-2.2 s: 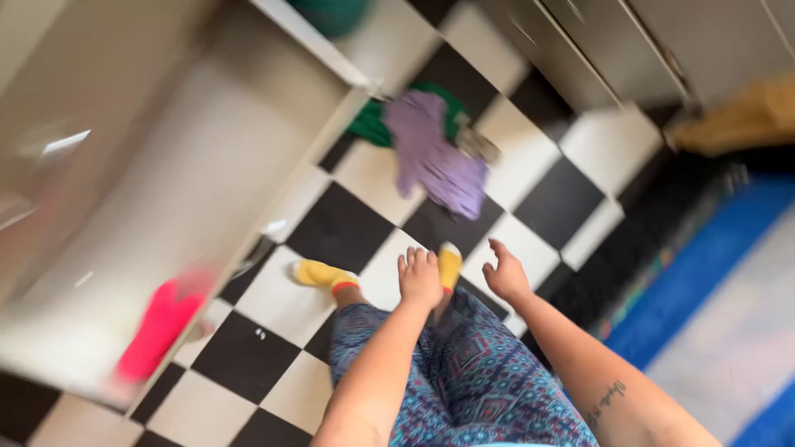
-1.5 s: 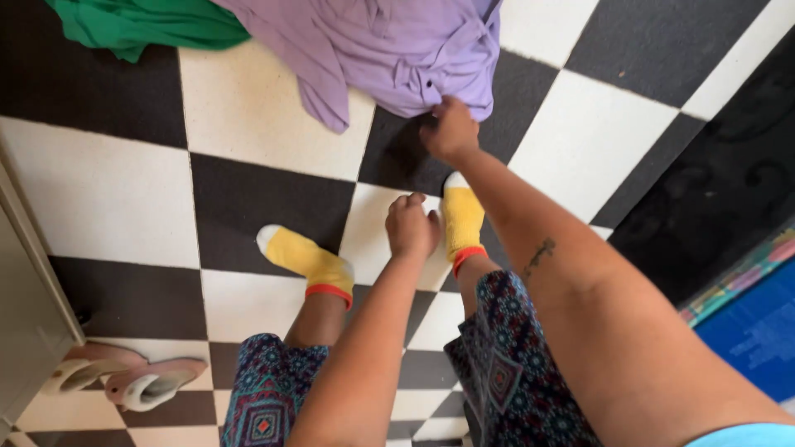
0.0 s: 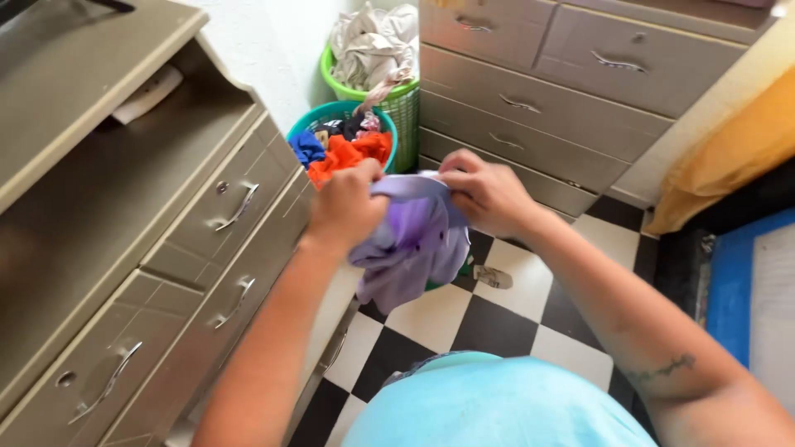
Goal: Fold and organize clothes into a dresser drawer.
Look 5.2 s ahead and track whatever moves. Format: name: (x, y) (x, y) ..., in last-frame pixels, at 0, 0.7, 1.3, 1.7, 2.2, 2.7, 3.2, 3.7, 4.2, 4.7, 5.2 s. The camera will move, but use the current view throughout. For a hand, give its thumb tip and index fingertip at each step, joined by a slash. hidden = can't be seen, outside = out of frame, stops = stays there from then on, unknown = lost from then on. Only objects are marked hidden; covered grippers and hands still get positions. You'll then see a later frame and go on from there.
lavender polo shirt: (412, 238) (444, 206) (458, 204) (481, 237) (534, 254) (523, 242) (550, 243) (495, 258) (496, 256) (487, 297) (483, 258)
left hand: (381, 187)/(380, 179) (363, 105)/(368, 99) (406, 119)/(422, 105) (486, 158)/(481, 150) (498, 290)/(497, 267) (477, 266)/(466, 240) (447, 233)/(442, 225) (355, 192)/(350, 198) (365, 210)/(357, 208) (372, 240)/(372, 254) (497, 253)/(496, 254)
right hand: (456, 197)/(437, 178) (536, 174)/(525, 161) (555, 146)/(554, 147) (516, 170)/(509, 156) (575, 191)/(571, 172) (628, 153)/(620, 149) (645, 171)/(639, 167) (670, 226)/(663, 213) (690, 234)/(686, 226) (651, 251)/(645, 257) (505, 276)/(495, 262)

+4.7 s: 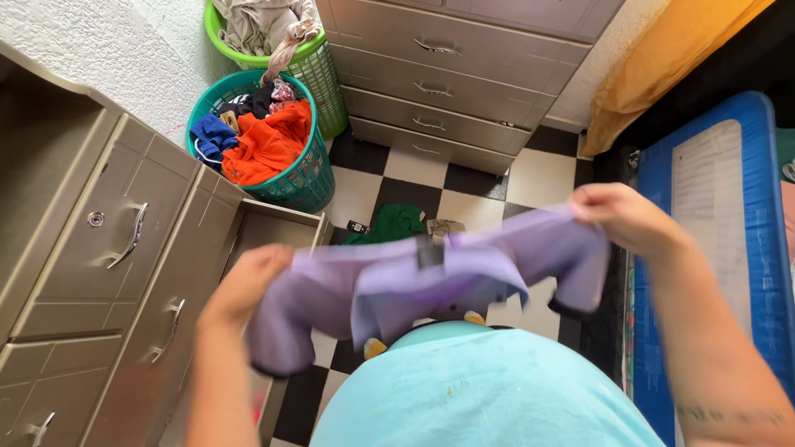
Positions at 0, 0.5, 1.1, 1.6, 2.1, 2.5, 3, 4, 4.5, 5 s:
lavender polo shirt: (429, 279) (419, 238) (415, 263) (416, 251) (408, 242) (432, 265) (463, 262) (479, 268) (468, 264) (490, 262)
left hand: (289, 255)/(295, 267) (426, 240)/(427, 239) (399, 262)/(407, 252) (349, 233)/(362, 220) (395, 234)/(409, 222) (394, 265)/(396, 235) (427, 268)/(411, 237) (427, 303)/(425, 277) (410, 302)/(397, 292) (453, 291)/(439, 282)
right hand: (573, 211)/(569, 217) (437, 264)/(426, 250) (452, 243)/(448, 230) (482, 213)/(475, 204) (418, 245)/(411, 203) (440, 235)/(420, 222) (457, 238)/(423, 238) (497, 228)/(461, 224) (502, 234)/(469, 232) (510, 235)/(473, 234)

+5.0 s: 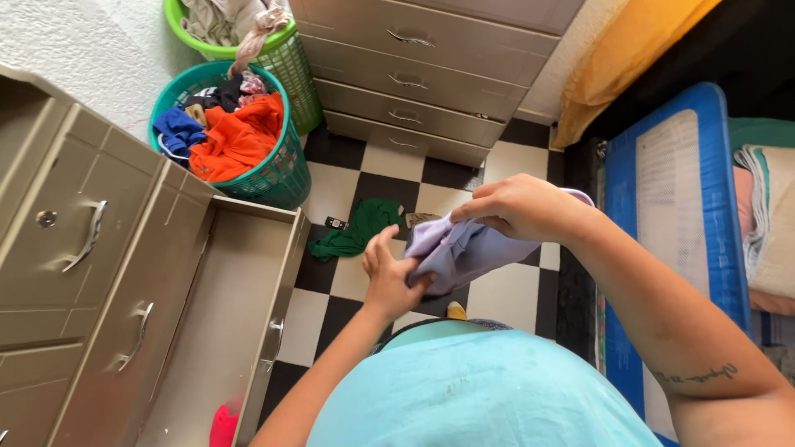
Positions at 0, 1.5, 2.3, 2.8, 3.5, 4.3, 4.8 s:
lavender polo shirt: (470, 248) (410, 337) (469, 367) (465, 350) (394, 238) (397, 209) (415, 202)
left hand: (434, 280)/(420, 271) (225, 367)/(255, 318) (483, 293)/(458, 256) (477, 300)/(452, 267) (399, 237)/(421, 230) (383, 210)/(351, 168) (358, 189)/(381, 186)
right hand: (488, 220)/(452, 220) (467, 357)/(423, 355) (458, 382)/(425, 373) (504, 326)/(487, 301) (437, 293)/(412, 260) (440, 249)/(422, 222) (472, 230)/(435, 203)

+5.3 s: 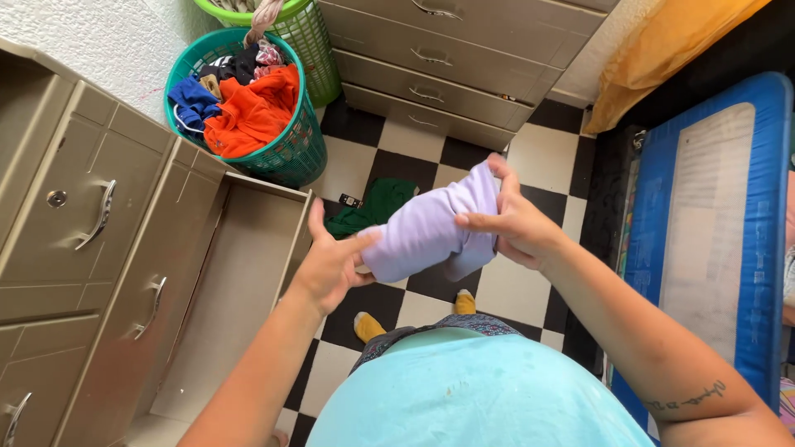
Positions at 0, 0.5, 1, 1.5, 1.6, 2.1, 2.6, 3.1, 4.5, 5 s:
lavender polo shirt: (435, 230) (426, 241) (438, 241) (427, 232) (425, 239) (440, 215) (440, 243) (427, 260) (446, 201) (340, 213)
left hand: (368, 235)/(329, 204) (360, 229)/(388, 217) (394, 292)/(386, 257) (347, 193)/(368, 186) (349, 198)/(371, 198) (402, 284)/(389, 201) (369, 261)/(376, 234) (360, 204)/(393, 214) (346, 237)/(302, 206) (343, 241)/(336, 211)
right hand: (466, 217)/(487, 171) (501, 233)/(460, 196) (483, 247)/(483, 222) (502, 179)/(472, 169) (469, 243)/(452, 188) (494, 237)/(527, 131) (515, 258)/(488, 221) (490, 228)/(465, 215) (455, 228)/(523, 132) (449, 292)/(434, 234)

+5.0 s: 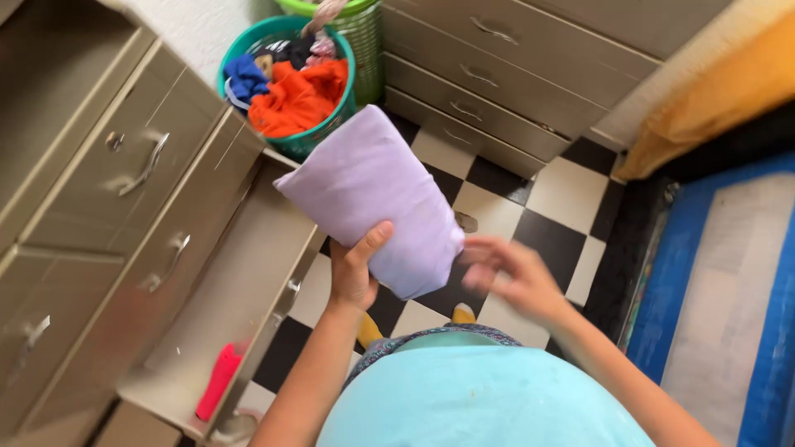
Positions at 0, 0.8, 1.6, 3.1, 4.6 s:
lavender polo shirt: (379, 199) (373, 292) (170, 354) (199, 341) (211, 367)
left hand: (379, 225)/(374, 197) (332, 324)/(349, 290) (148, 433)/(194, 377) (207, 323)/(207, 344) (221, 383)/(216, 386)
right hand: (469, 296)/(463, 237) (401, 266)/(389, 264) (189, 359)/(191, 344) (179, 344)/(186, 343) (221, 377)/(191, 377)

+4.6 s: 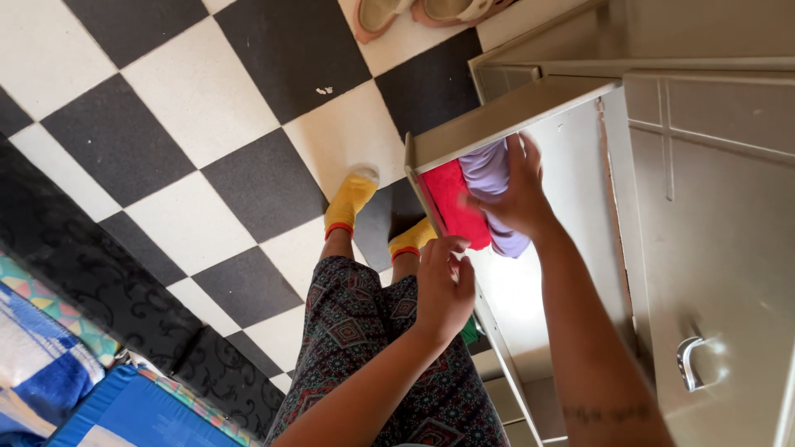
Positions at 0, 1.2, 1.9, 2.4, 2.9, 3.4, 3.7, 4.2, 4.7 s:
lavender polo shirt: (494, 192) (565, 242) (556, 204) (567, 204) (527, 180) (520, 189) (544, 197) (515, 142) (510, 181)
folded red garment: (455, 205) (456, 198) (461, 185) (464, 184) (464, 184) (464, 184) (464, 184) (468, 195) (468, 215)
left hand: (464, 260)/(466, 248) (470, 201)/(468, 188) (534, 199)/(531, 187) (533, 193)/(509, 177) (526, 179)/(501, 164) (518, 160)/(519, 166) (543, 184)/(533, 184) (458, 225)/(457, 173) (508, 169)/(533, 155)
right hand: (469, 195)/(508, 136) (568, 264)/(590, 237) (559, 222)/(550, 202) (663, 245)/(599, 183) (519, 233)/(558, 192) (551, 215)/(583, 176) (527, 217)/(554, 178) (498, 170)/(552, 134) (509, 200)/(533, 151)

